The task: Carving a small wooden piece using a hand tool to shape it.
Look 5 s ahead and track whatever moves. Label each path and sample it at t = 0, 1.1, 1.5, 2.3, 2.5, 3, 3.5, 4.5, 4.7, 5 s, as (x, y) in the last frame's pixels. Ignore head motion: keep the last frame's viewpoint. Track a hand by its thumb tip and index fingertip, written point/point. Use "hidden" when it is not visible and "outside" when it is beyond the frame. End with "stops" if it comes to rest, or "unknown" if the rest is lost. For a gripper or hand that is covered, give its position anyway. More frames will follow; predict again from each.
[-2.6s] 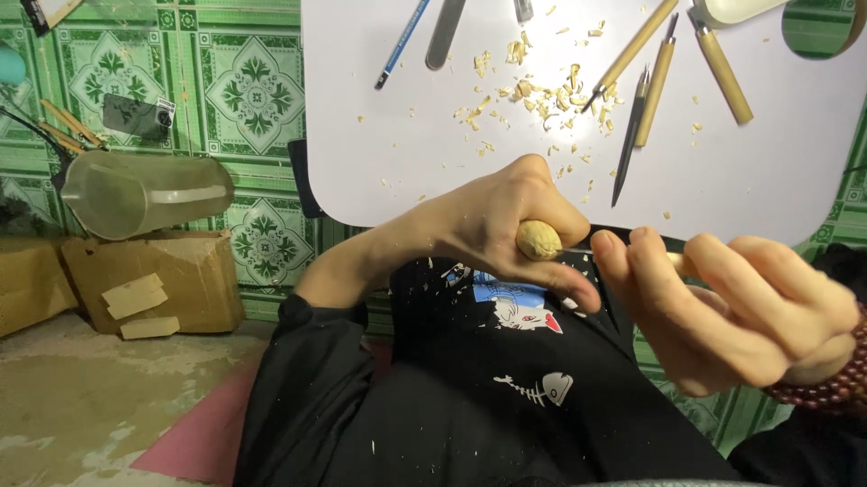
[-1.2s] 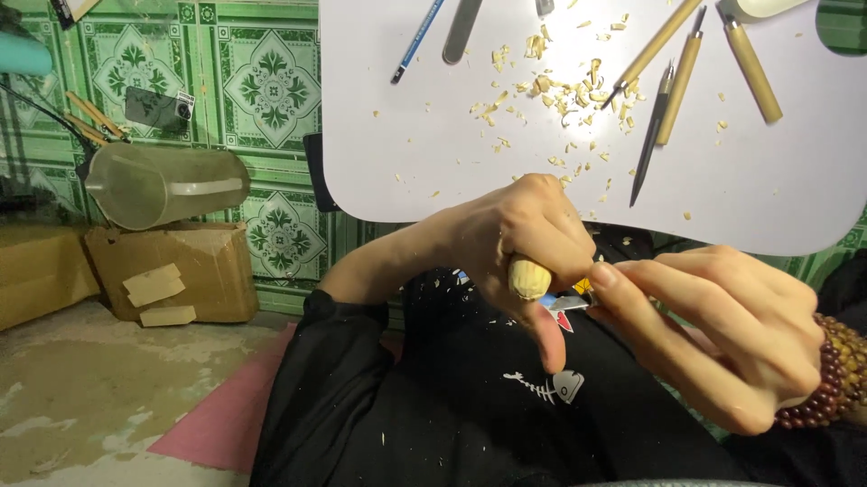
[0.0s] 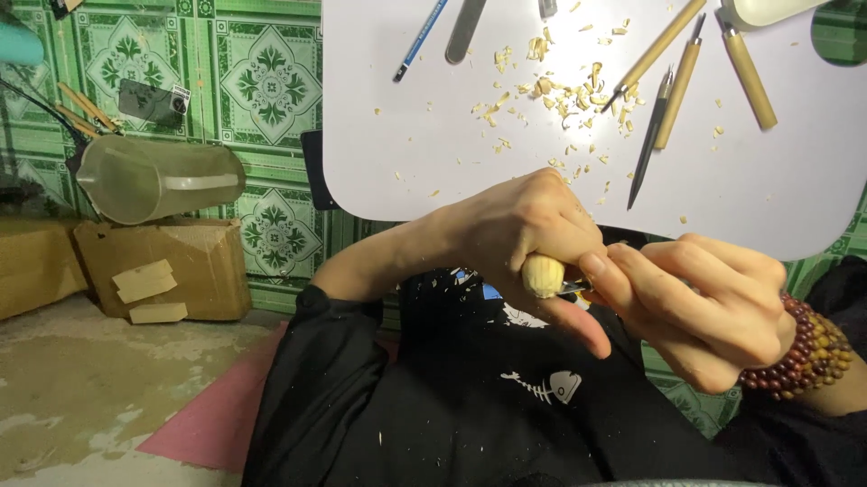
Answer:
small pale carved wooden piece: (543, 275) (552, 259) (557, 257) (570, 234) (577, 252) (580, 240) (580, 252) (580, 251) (582, 252) (574, 249)
wooden-handled carving knife with flat blade: (585, 287) (668, 268) (722, 280) (622, 253) (612, 252) (629, 271) (628, 282) (621, 279) (616, 273) (608, 270)
left hand: (591, 354)/(580, 293) (582, 346)/(518, 252) (596, 326)/(524, 252) (623, 261)/(552, 212) (625, 284)/(569, 226) (618, 272)/(589, 210) (613, 283)/(582, 222) (611, 282)/(573, 217) (616, 273)/(571, 217) (611, 274)/(568, 218)
right hand: (602, 266)/(600, 259) (632, 279)/(651, 255) (640, 267)/(634, 258) (625, 259)/(637, 235) (624, 251)/(635, 237) (634, 265)/(645, 245) (627, 269)/(638, 256) (631, 260)/(637, 258) (627, 258)/(633, 253) (617, 260)/(621, 248)

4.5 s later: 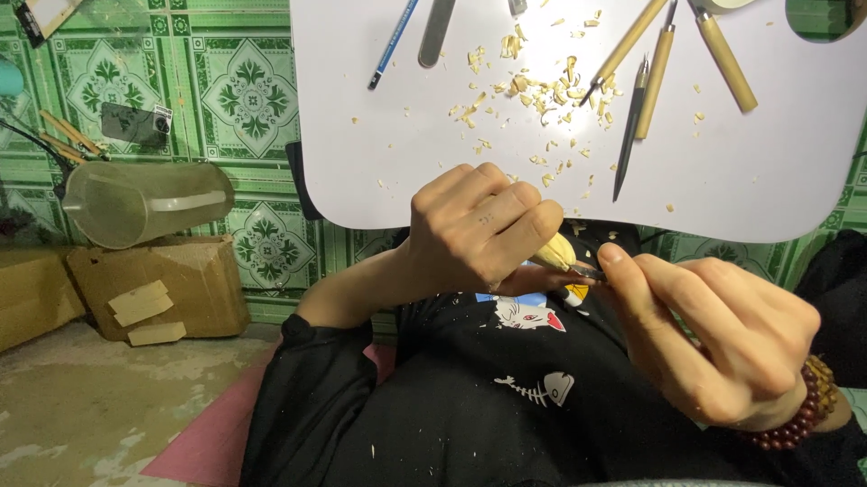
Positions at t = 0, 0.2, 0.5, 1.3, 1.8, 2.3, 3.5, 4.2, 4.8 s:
small pale carved wooden piece: (553, 252) (555, 252) (547, 250) (569, 235) (574, 229) (549, 227) (557, 240) (543, 262) (533, 255)
wooden-handled carving knife with flat blade: (599, 276) (593, 270) (586, 267) (628, 261) (725, 265) (716, 255) (678, 265) (665, 269) (580, 273)
left hand: (583, 282)/(545, 216) (588, 273)/(543, 217) (583, 274)/(540, 218) (588, 237)/(558, 194) (579, 221)/(566, 181) (557, 214)/(532, 183) (565, 237)/(548, 212) (566, 282)/(553, 241) (551, 290)/(559, 236)
right hand: (607, 256)/(612, 254) (604, 254)/(608, 249) (595, 256)/(596, 244) (650, 261)/(643, 248) (664, 260)/(635, 248) (661, 227)/(657, 213) (652, 261)/(627, 241) (633, 255)/(609, 244) (589, 269)/(589, 246)

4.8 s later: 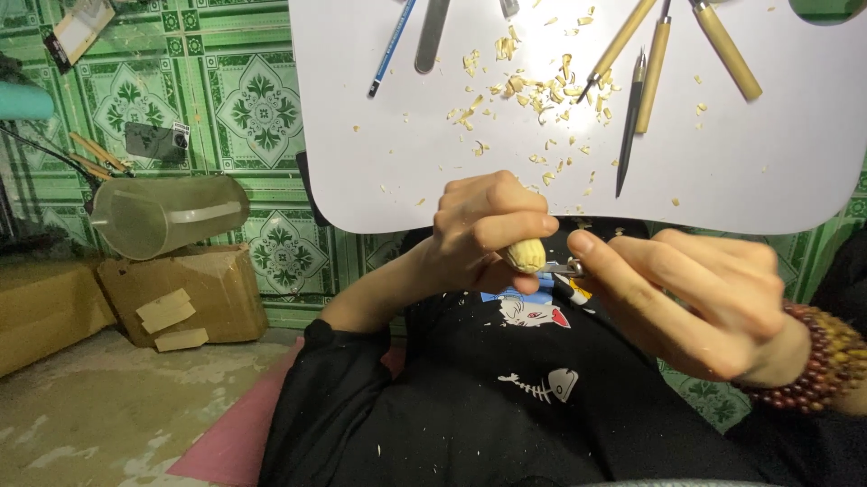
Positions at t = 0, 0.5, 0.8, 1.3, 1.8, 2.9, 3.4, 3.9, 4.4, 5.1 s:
small pale carved wooden piece: (524, 253) (524, 265) (521, 266) (519, 248) (520, 241) (539, 250) (546, 268) (541, 244) (535, 223) (514, 176)
wooden-handled carving knife with flat blade: (574, 269) (564, 286) (556, 288) (557, 268) (723, 360) (626, 348) (619, 374) (612, 362) (621, 315) (572, 216)
left hand: (543, 287)/(550, 233) (566, 290)/(540, 245) (562, 301)/(539, 252) (558, 295)/(543, 251) (494, 245)/(542, 231) (564, 277)/(565, 228) (573, 285)/(566, 249) (556, 266)/(563, 223) (532, 232)/(559, 202) (509, 186)/(539, 163)
right hand: (584, 265)/(581, 242) (576, 268)/(573, 251) (572, 264)/(569, 253) (576, 254)/(567, 236) (687, 316)/(657, 271) (569, 312)/(573, 270) (570, 326)/(582, 288) (564, 288)/(570, 260) (566, 286)/(597, 267) (561, 220)/(576, 173)

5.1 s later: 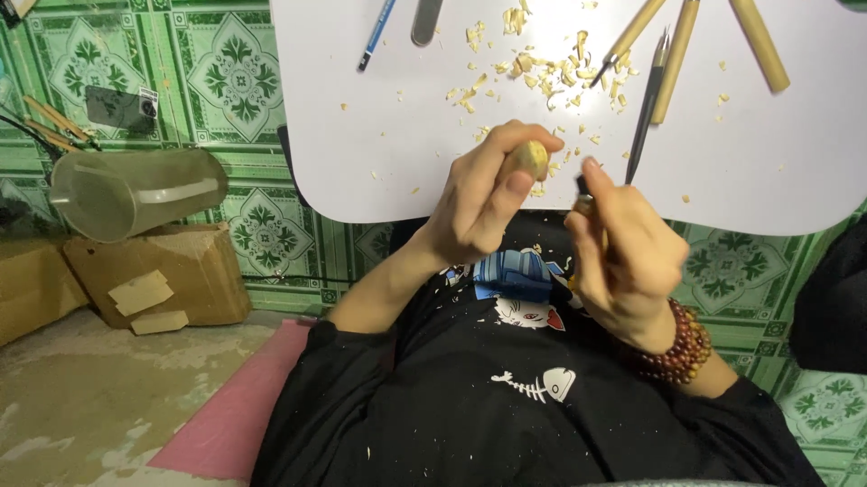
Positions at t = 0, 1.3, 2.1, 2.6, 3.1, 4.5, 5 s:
small pale carved wooden piece: (528, 161) (538, 170) (548, 193) (557, 178) (542, 192) (552, 235) (556, 217)
wooden-handled carving knife with flat blade: (587, 206) (563, 189) (569, 210) (579, 197) (562, 215) (575, 255) (579, 236)
left hand: (524, 173)/(557, 147) (558, 194)/(555, 143) (569, 220)/(571, 164) (582, 214)/(575, 141) (538, 226)/(579, 171) (523, 280)/(572, 213) (559, 250)/(547, 205)
right hand: (573, 209)/(595, 160) (559, 199)/(569, 162) (568, 209)/(569, 173) (581, 205)/(578, 163) (563, 217)/(560, 175) (573, 244)/(588, 199) (591, 229)/(590, 192)

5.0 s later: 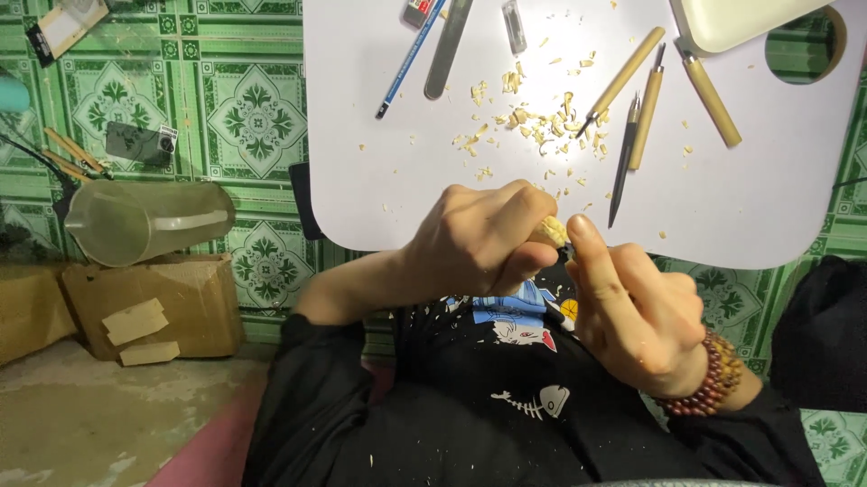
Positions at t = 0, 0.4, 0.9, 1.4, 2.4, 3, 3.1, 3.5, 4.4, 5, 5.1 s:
small pale carved wooden piece: (549, 233) (540, 240) (553, 235) (545, 230) (540, 233) (506, 214) (508, 216) (511, 218) (522, 241) (522, 215) (517, 218)
wooden-handled carving knife with flat blade: (568, 254) (561, 257) (567, 256) (561, 250) (553, 252) (546, 238) (549, 241) (544, 244) (545, 261) (552, 238) (545, 238)
left hand: (552, 256)/(540, 225) (555, 257)/(525, 227) (562, 261)/(549, 228) (561, 249)/(535, 217) (543, 252)/(550, 219) (475, 215)/(538, 211) (473, 214)/(537, 210) (484, 221)/(539, 213) (515, 262)/(541, 224) (526, 234)/(528, 208) (524, 236)/(522, 211)
right hand: (577, 250)/(576, 216) (576, 254)/(569, 225) (581, 245)/(582, 220) (582, 247)/(571, 213) (565, 238)/(569, 214) (542, 251)/(541, 201) (553, 247)/(551, 202) (549, 245)/(544, 208) (548, 247)/(556, 226) (566, 234)/(559, 204) (560, 237)/(553, 207)

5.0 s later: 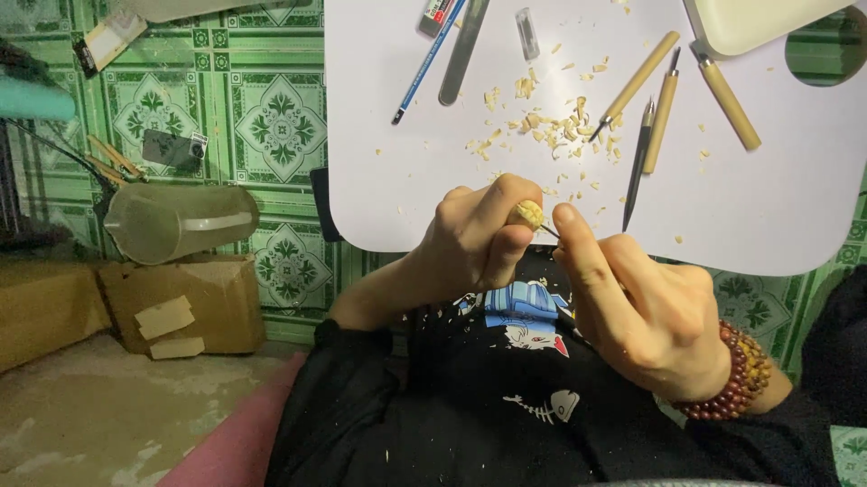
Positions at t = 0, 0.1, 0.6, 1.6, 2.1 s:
small pale carved wooden piece: (526, 215) (521, 218) (532, 238) (507, 223) (508, 207)
wooden-handled carving knife with flat blade: (557, 238) (550, 239) (553, 258) (562, 274) (578, 260)
left hand: (529, 233)/(533, 209) (526, 235)/(527, 212) (531, 257)/(546, 227) (489, 237)/(535, 224) (483, 202)/(538, 196)
right hand: (571, 235)/(563, 205) (565, 238)/(557, 208) (557, 249)/(564, 219) (539, 269)/(544, 241) (555, 258)/(554, 238)

